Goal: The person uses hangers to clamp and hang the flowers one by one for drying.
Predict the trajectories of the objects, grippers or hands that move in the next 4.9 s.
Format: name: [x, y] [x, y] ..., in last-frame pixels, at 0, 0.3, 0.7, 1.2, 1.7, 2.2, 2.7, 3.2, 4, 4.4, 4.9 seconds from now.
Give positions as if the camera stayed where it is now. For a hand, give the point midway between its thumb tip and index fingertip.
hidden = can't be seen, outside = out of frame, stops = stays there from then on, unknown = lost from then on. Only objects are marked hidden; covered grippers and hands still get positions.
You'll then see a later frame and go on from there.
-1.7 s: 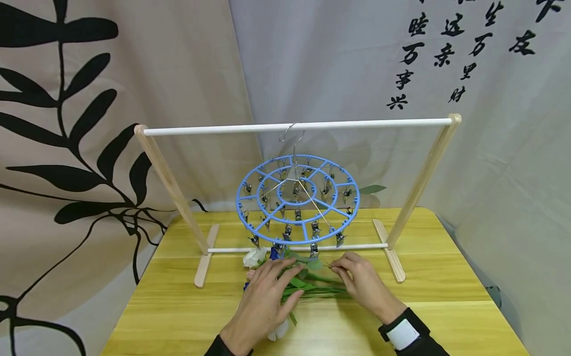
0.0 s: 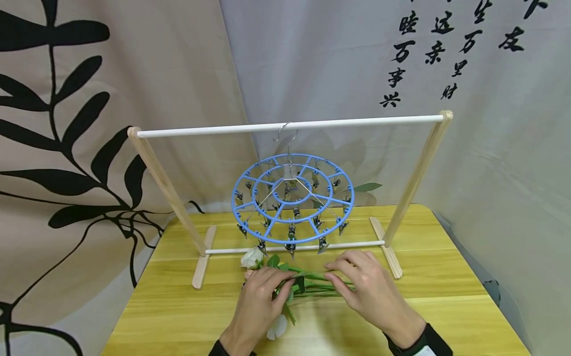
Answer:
blue rose with dark leaves: [294, 277] [291, 278] [287, 280] [287, 280] [290, 278] [295, 272] [298, 270] [302, 268] [301, 268] [300, 268] [290, 266]
left hand: [292, 280] [285, 280] [281, 282] [281, 282] [283, 280] [290, 273] [291, 269] [295, 266] [294, 268] [292, 269] [285, 266]
right hand: [321, 273] [319, 264] [328, 241] [319, 243] [316, 246] [311, 248] [309, 247] [308, 248] [306, 252] [309, 253] [333, 243]

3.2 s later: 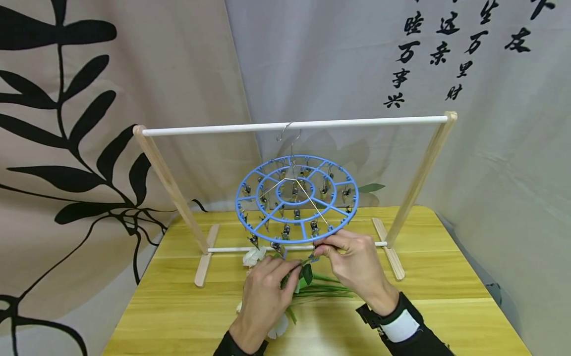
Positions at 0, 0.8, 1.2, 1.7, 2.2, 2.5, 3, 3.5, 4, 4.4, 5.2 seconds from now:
blue rose with dark leaves: [303, 267] [302, 267] [301, 266] [291, 265] [282, 266] [281, 270] [254, 265] stops
pale tulip with bright green stem: hidden hidden hidden hidden hidden hidden hidden hidden hidden [315, 287] [305, 277]
left hand: [296, 266] [296, 267] [294, 268] [287, 266] [280, 266] [272, 266] [271, 273] [310, 299] [325, 295] [316, 286] [303, 277]
right hand: [310, 248] [307, 252] [311, 253] [335, 243] [338, 253] [335, 261] [325, 273] [322, 285] [323, 289] [324, 282] [324, 273]

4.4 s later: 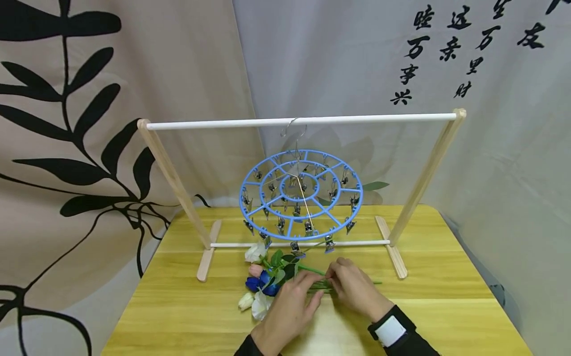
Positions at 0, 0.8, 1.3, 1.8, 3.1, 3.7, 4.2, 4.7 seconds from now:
pale tulip with bright green stem: [318, 285] [308, 274] [307, 274] [304, 275] [301, 267] [302, 265] [302, 263] [304, 260]
left hand: [319, 283] [305, 274] [303, 278] [300, 279] [296, 271] [298, 268] stops
right hand: [326, 280] [327, 271] [327, 271] [322, 248] [306, 250] stops

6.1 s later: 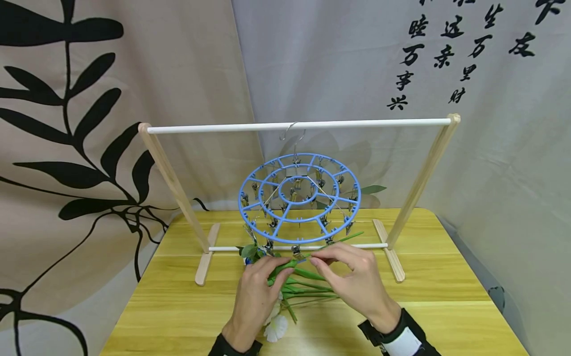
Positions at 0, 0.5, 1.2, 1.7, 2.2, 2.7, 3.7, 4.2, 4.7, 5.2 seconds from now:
pale tulip with bright green stem: [292, 263] [282, 262] [274, 258] [267, 255] [263, 249] [272, 253] stops
white ruffled flower with thin stem: [276, 328] [276, 328] [276, 328] [276, 328] [276, 328] [276, 328] [275, 325] [278, 316] [285, 298] [297, 308]
left hand: [289, 266] [281, 265] [267, 260] [257, 255] [251, 251] [247, 258] [287, 272] [282, 270] [277, 264] [276, 265]
right hand: [309, 260] [316, 276] [324, 279] [325, 281] [326, 289] [292, 303] [288, 305] [292, 298] [299, 296] [308, 298]

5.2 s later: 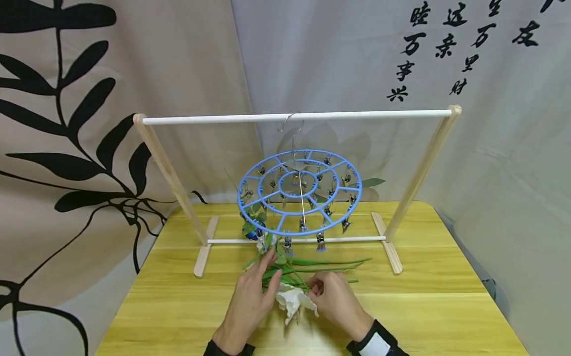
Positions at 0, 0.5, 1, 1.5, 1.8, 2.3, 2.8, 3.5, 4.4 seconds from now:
white ruffled flower with thin stem: [294, 301] [293, 296] [292, 313] [285, 306] [283, 304] [287, 302] [289, 302] [290, 301] [294, 296]
left hand: [274, 258] [299, 280] [298, 286] [291, 281] [293, 279] [292, 276] [294, 276] [293, 271] [296, 264]
right hand: [306, 291] [303, 291] [298, 286] [305, 280] [307, 272] [318, 242] [315, 243] [307, 248] [306, 247]

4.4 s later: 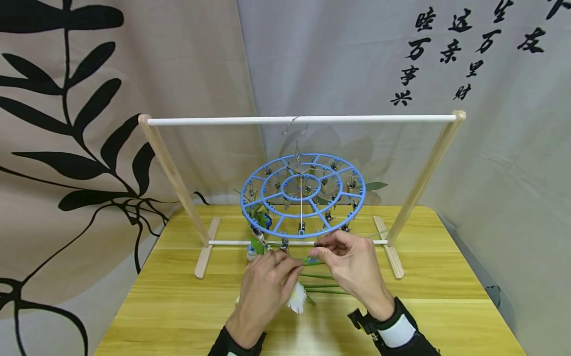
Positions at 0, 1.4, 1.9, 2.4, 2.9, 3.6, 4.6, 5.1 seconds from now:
white ruffled flower with thin stem: [296, 299] [299, 297] [288, 291] [276, 288] [267, 286] [252, 276] [243, 262] [252, 266]
left hand: [298, 267] [297, 266] [286, 263] [276, 260] [266, 259] [252, 251] [243, 242] [249, 246]
right hand: [309, 250] [306, 253] [316, 259] [320, 268] [326, 274] [327, 277] [297, 294] [303, 289]

